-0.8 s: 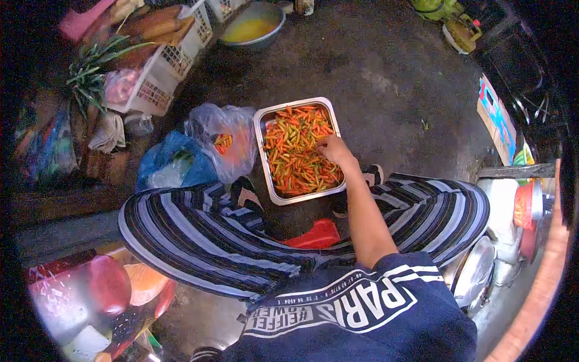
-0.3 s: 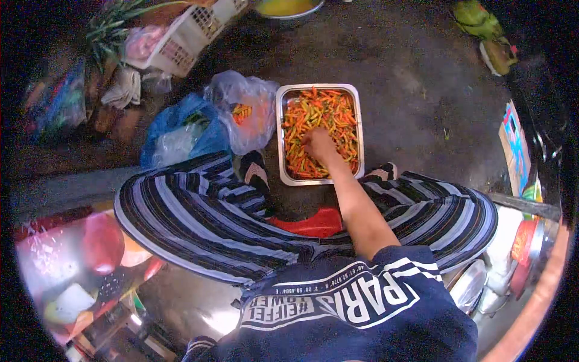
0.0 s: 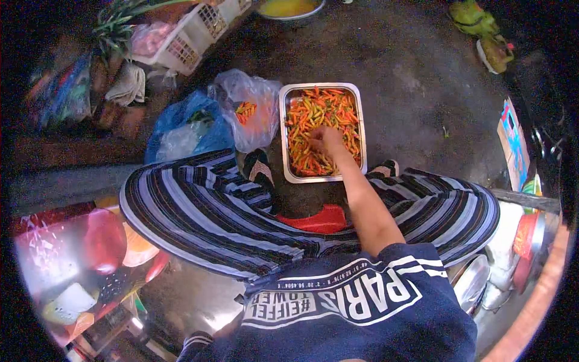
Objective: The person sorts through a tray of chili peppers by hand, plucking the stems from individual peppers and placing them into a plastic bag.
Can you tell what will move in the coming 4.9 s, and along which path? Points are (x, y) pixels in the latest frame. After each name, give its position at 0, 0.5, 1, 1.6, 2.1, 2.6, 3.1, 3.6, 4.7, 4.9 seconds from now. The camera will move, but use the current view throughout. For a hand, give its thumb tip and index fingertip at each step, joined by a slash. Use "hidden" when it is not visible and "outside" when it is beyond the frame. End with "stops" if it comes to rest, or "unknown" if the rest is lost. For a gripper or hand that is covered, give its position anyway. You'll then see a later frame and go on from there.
small chili pepper: (313, 138) (325, 132) (319, 127) hidden hidden hidden hidden hidden hidden hidden
right hand: (314, 144)/(316, 138) (324, 131)/(322, 129) (324, 127)/(323, 126) (325, 126)/(325, 126) (317, 129)/(319, 125) (325, 124)/(325, 123) (331, 133)/(331, 131) (335, 146)/(337, 142) (340, 124)/(338, 123) (336, 138)/(337, 137)

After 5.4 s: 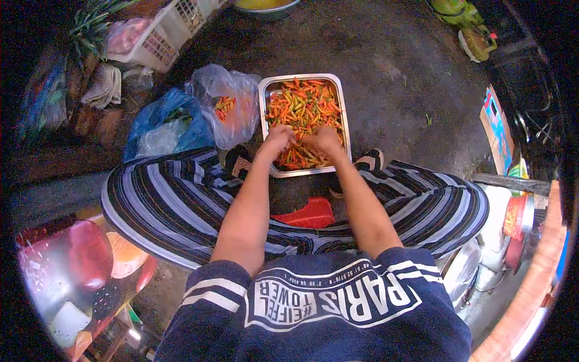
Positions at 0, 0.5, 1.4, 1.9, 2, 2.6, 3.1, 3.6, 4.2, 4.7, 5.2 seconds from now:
small chili pepper: (302, 140) (306, 124) hidden hidden hidden hidden hidden hidden hidden hidden hidden
small chili pepper: hidden hidden (303, 141) (306, 126) (306, 126) hidden hidden hidden hidden hidden hidden
left hand: (290, 130)/(292, 135) (304, 125)/(304, 125) (285, 120)/(288, 125) (302, 128)/(301, 129) (302, 128)/(301, 130) (296, 124)/(295, 126) (295, 123)/(294, 125) (295, 125)/(295, 128) (301, 128)/(302, 129) (309, 133)/(309, 130) (306, 131)/(304, 130)
right hand: (310, 137)/(318, 136) (311, 120)/(308, 121) (309, 140)/(312, 138) (309, 124)/(309, 125) (310, 124)/(308, 124) (318, 141)/(324, 137) (315, 139)/(320, 138) (312, 153)/(320, 151) (311, 127)/(310, 121) (312, 129)/(312, 130) (336, 141)/(339, 140)

